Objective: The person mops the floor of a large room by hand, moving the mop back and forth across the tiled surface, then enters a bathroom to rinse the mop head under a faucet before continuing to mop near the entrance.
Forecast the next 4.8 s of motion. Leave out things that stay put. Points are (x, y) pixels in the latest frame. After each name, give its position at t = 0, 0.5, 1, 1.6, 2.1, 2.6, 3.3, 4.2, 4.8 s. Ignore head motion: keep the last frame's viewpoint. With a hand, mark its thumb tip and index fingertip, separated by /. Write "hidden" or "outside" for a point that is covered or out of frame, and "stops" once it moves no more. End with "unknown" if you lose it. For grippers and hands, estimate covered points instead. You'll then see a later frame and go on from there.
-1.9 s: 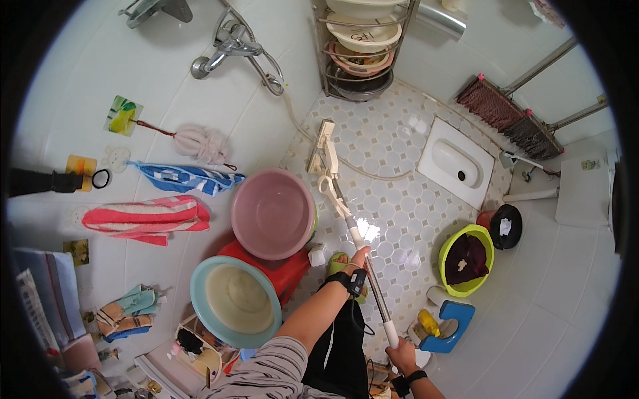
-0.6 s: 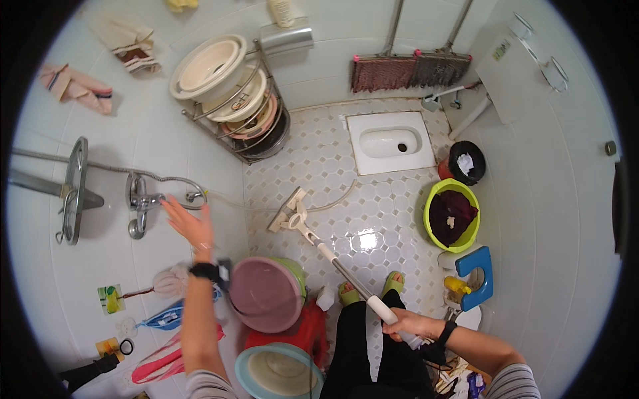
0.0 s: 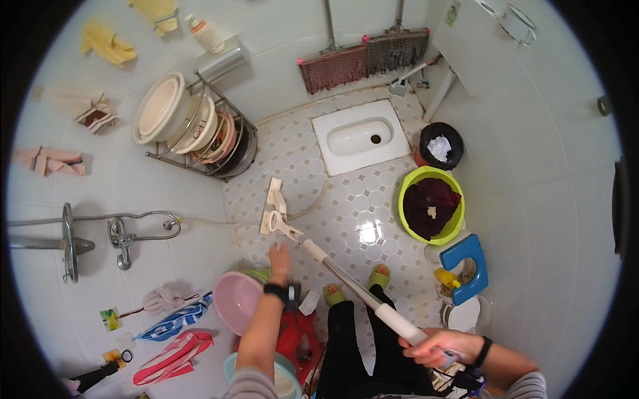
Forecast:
white sponge mop with metal handle: (321, 257) (396, 237) (407, 206) (383, 189) (380, 195) (377, 235) outside outside outside
left hand: (284, 243)/(277, 241) (306, 152)/(304, 163) (334, 105)/(331, 119) (343, 101)/(334, 113) (346, 115)/(331, 117) (348, 149)/(336, 144) (368, 199)/(357, 193) outside unknown
right hand: (414, 351)/(408, 347) (503, 381)/(490, 369) (457, 332)/(454, 332) (402, 285)/(404, 288) (405, 282)/(406, 287) (415, 392)/(413, 386) outside outside outside

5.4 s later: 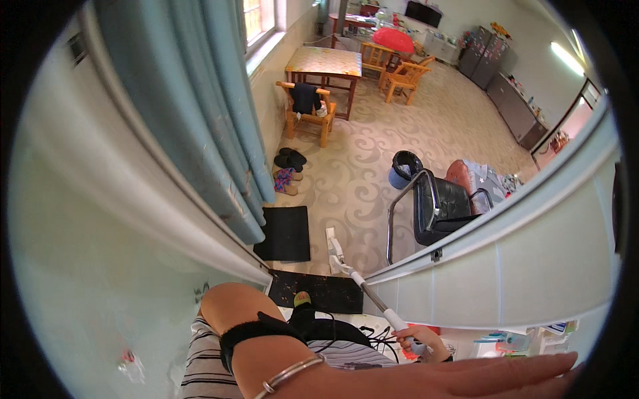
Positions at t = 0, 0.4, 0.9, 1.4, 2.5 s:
white sponge mop with metal handle: (363, 285) (370, 211) (388, 149) (391, 105) (431, 77)
right hand: (397, 333)/(397, 336) (394, 257)/(396, 262) (400, 170)/(401, 173) (405, 116)/(404, 118) (434, 80)/(433, 80)

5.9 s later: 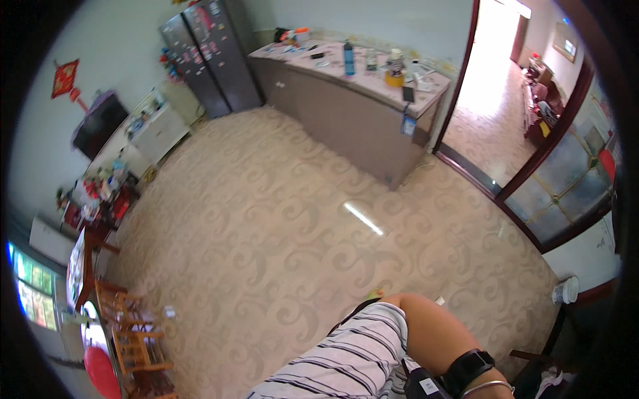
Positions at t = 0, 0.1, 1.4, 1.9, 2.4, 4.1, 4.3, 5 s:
white sponge mop with metal handle: (440, 301) (447, 287) (507, 146) (511, 120) (512, 109) (505, 69) (503, 65) (506, 60)
right hand: (447, 371)/(442, 373) (455, 363)/(450, 365) (523, 159)/(520, 162) (517, 125)/(516, 127) (519, 112)/(517, 113) (511, 71)/(509, 71) (512, 68)/(511, 68) (516, 60)/(515, 61)

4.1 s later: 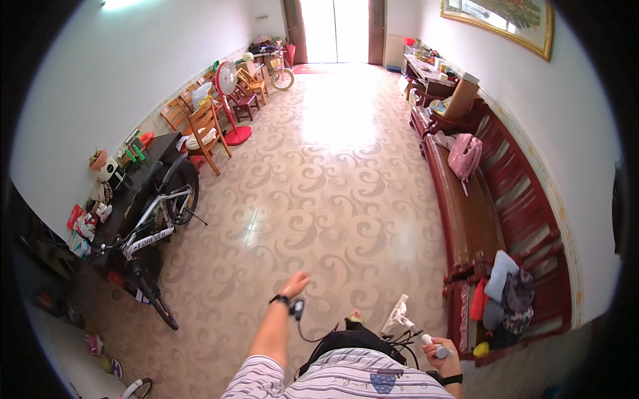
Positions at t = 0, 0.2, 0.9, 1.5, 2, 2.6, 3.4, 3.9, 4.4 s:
white sponge mop with metal handle: (412, 328) (404, 295) (411, 173) (390, 107) (378, 84) (381, 77) (377, 62) (378, 56) (378, 50)
left hand: (309, 280)/(308, 277) (261, 325)/(260, 326) (318, 147)/(315, 150) (287, 172)/(293, 174) (312, 101)/(310, 103) (314, 100)/(316, 102) (351, 58)/(350, 59) (322, 76)/(326, 77) (346, 62)/(345, 63)
right hand: (434, 340)/(426, 346) (443, 292)/(437, 298) (443, 157)/(441, 159) (410, 100)/(410, 100) (392, 80)/(392, 79) (395, 73)/(395, 72) (391, 58)/(389, 59) (388, 51)/(385, 53) (385, 46)/(385, 47)

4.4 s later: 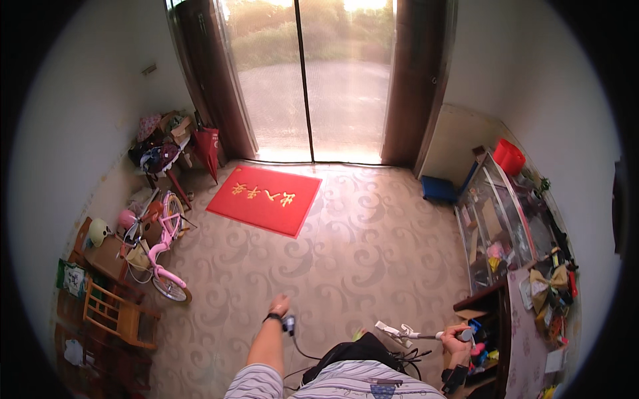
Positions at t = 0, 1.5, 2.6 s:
white sponge mop with metal handle: (421, 336) (371, 232) (340, 165)
left hand: (288, 299)/(286, 300) (375, 265)/(379, 264) (336, 179)/(338, 179)
right hand: (464, 321)/(461, 325) (396, 277)/(400, 282) (345, 186)/(346, 188)

